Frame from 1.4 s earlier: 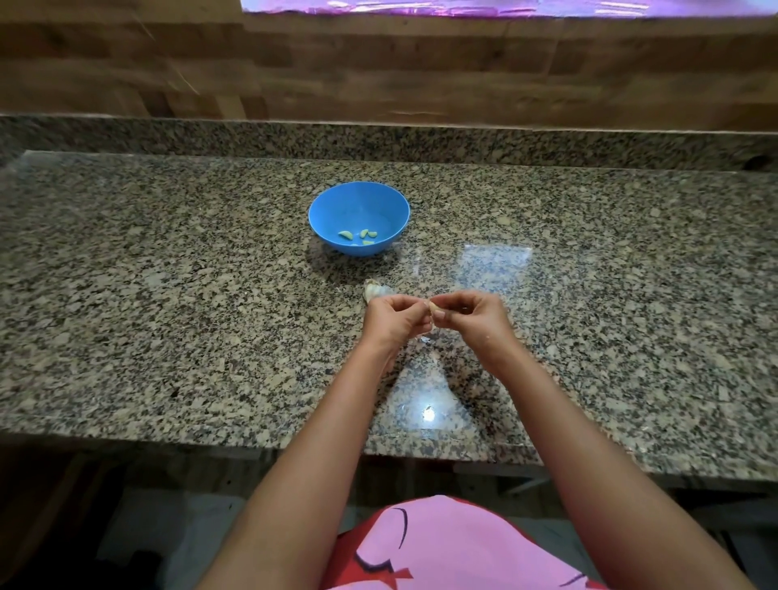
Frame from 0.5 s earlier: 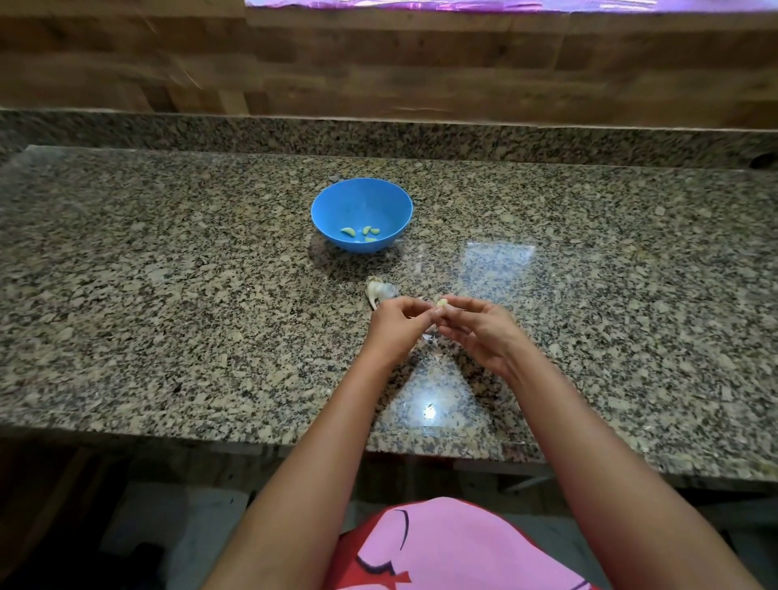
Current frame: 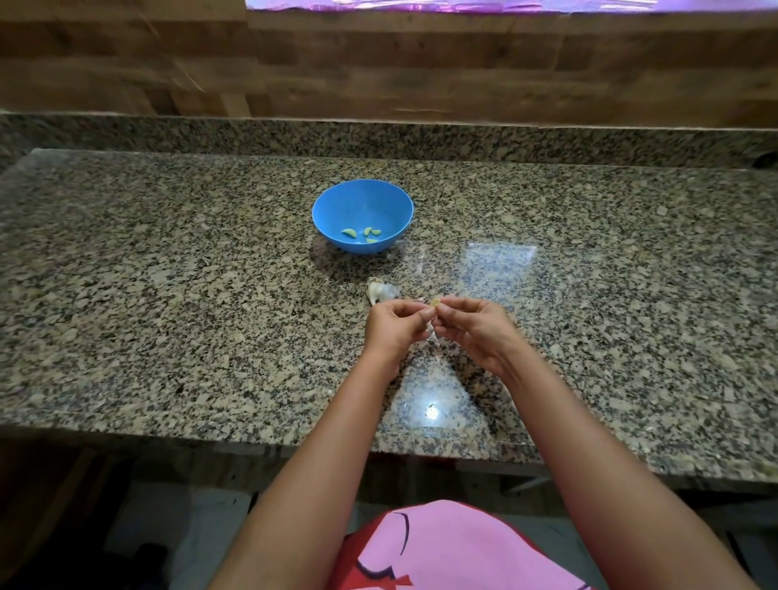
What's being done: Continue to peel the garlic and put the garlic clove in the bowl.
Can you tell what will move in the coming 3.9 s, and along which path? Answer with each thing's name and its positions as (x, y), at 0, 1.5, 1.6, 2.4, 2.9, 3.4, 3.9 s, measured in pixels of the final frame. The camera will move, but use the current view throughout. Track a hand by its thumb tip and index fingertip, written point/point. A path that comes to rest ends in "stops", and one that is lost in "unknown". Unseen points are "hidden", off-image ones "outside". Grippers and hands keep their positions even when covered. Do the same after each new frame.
garlic clove: (434, 307) (345, 314) stops
bunch of papery garlic skins: hidden (429, 332) (432, 327) (424, 333) (378, 350) (385, 370) (350, 367)
left hand: (434, 312)/(431, 312) (464, 375)/(409, 312) (468, 360)/(415, 304) (433, 343)/(434, 338) (380, 343)/(377, 330) (389, 366)/(386, 355) (353, 365)/(347, 356)
right hand: (436, 311)/(433, 307) (465, 306)/(459, 303) (474, 306)/(465, 306) (457, 321)/(452, 308) (396, 359)/(415, 309) (430, 385)/(418, 366) (409, 362)/(397, 358)

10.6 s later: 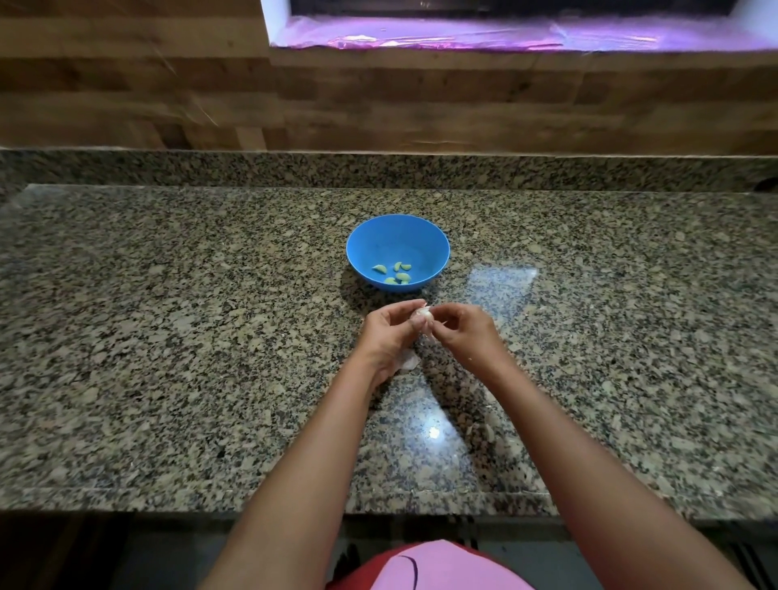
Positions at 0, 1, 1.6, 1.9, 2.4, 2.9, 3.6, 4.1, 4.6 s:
partial garlic bulb: (421, 317) (424, 326) (399, 323) (404, 322) stops
garlic clove: hidden (431, 321) (445, 322) (464, 334) (479, 369) (472, 367) (487, 371) (483, 365) (482, 364)
left hand: (426, 322)/(426, 307) (424, 320)/(421, 314) (402, 305)/(384, 307) (408, 324)/(390, 317) (459, 373)/(433, 339) (456, 372)/(432, 336) (452, 375)/(445, 346) (461, 377)/(448, 349) (460, 374)/(452, 354)
right hand: (423, 319)/(423, 312) (425, 321)/(424, 327) (441, 325)/(440, 324) (462, 339)/(460, 337) (479, 372)/(480, 368) (473, 361)/(476, 357) (486, 367)/(486, 368) (478, 361)/(488, 357) (485, 355)/(482, 355)

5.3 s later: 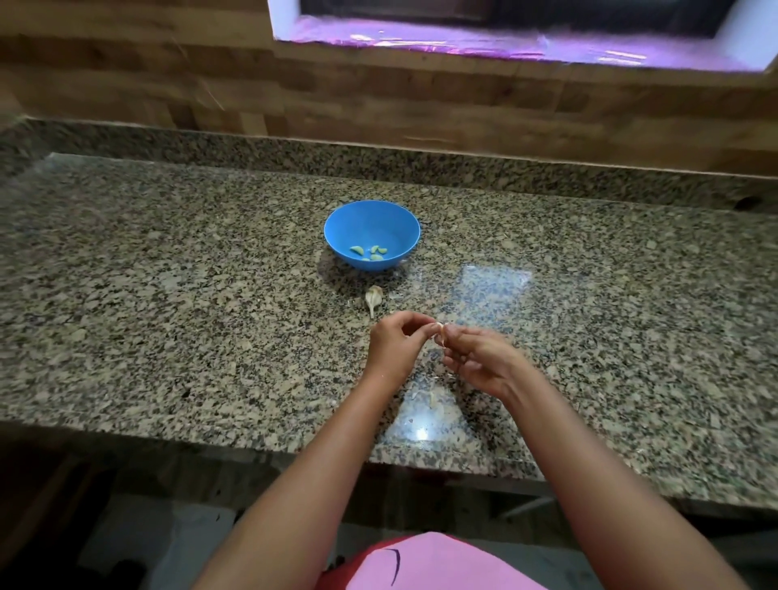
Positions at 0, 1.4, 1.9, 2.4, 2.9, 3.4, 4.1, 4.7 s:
left hand: (436, 327)/(434, 321) (437, 324)/(437, 324) (432, 324)/(434, 329) (446, 336)/(442, 325) (443, 317)/(445, 332) (435, 309)/(444, 319) (433, 335)/(434, 334) (420, 333)/(417, 332)

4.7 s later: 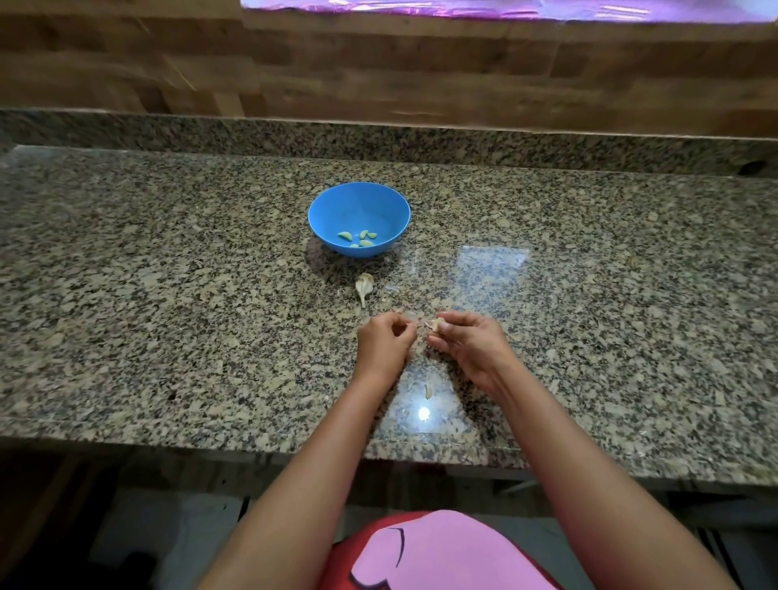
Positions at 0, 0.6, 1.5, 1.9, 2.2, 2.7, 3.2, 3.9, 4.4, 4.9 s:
garlic clove: (436, 325) (428, 325) (428, 324) (427, 324) (430, 328) (437, 322) (431, 322) (358, 318) stops
bunch of papery garlic skins: hidden hidden (409, 312) (409, 312) (409, 312) (409, 312) (409, 312) (409, 312) (409, 312) (413, 327)
left hand: (413, 322)/(411, 321) (427, 323)/(427, 322) (426, 327)/(427, 328) (426, 325)/(428, 329) (425, 326)/(428, 332) (426, 333)/(418, 328) (432, 327)/(428, 329) (358, 319)/(353, 317) (392, 344)/(389, 331) (368, 325)/(372, 310)
right hand: (438, 328)/(434, 318) (428, 332)/(426, 325) (430, 331)/(423, 323) (430, 333)/(427, 325) (432, 335)/(427, 324) (440, 326)/(434, 320) (433, 327)/(427, 325) (417, 323)/(412, 319) (405, 345)/(419, 308) (375, 310)/(386, 273)

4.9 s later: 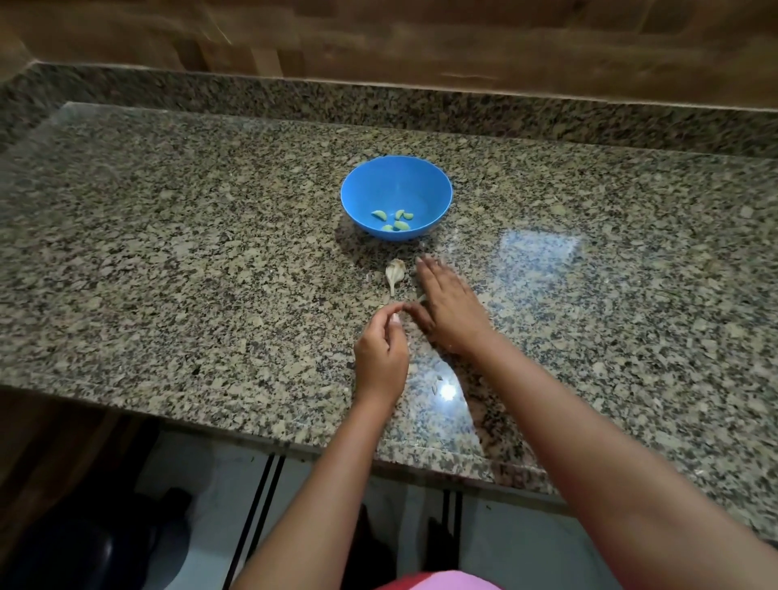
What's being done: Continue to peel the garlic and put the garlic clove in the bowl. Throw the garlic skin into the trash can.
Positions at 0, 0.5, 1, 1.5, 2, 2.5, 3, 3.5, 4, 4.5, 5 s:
bunch of papery garlic skins: (443, 328) (447, 345) (449, 360) (451, 375) (395, 364) (385, 374) (260, 375) outside outside outside hidden
left hand: (395, 318)/(400, 301) (439, 342)/(423, 307) (480, 363)/(476, 322) (439, 376)/(446, 360) (401, 364)/(399, 350) (396, 373)/(389, 358) (282, 371)/(279, 356) outside outside outside/(5, 546) (36, 566)/(32, 558)
right hand: (404, 300)/(419, 260) (446, 322)/(434, 316) (499, 325)/(489, 312) (464, 373)/(453, 346) (427, 386)/(428, 350) (430, 401)/(423, 385) (343, 362)/(336, 354) outside outside outside (45, 567)/(38, 582)

